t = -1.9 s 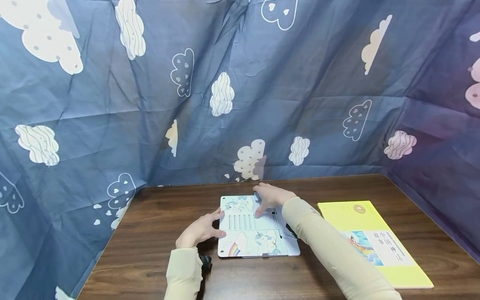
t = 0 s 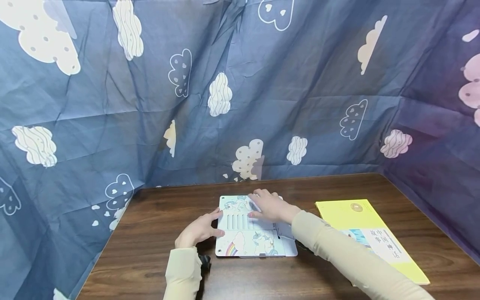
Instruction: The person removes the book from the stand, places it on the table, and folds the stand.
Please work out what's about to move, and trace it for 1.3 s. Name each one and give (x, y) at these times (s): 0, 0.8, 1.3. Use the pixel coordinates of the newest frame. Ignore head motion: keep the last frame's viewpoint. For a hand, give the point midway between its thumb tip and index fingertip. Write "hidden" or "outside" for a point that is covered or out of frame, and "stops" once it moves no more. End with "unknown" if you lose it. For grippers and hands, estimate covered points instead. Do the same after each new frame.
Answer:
right hand: (256, 206) (259, 248) (263, 244)

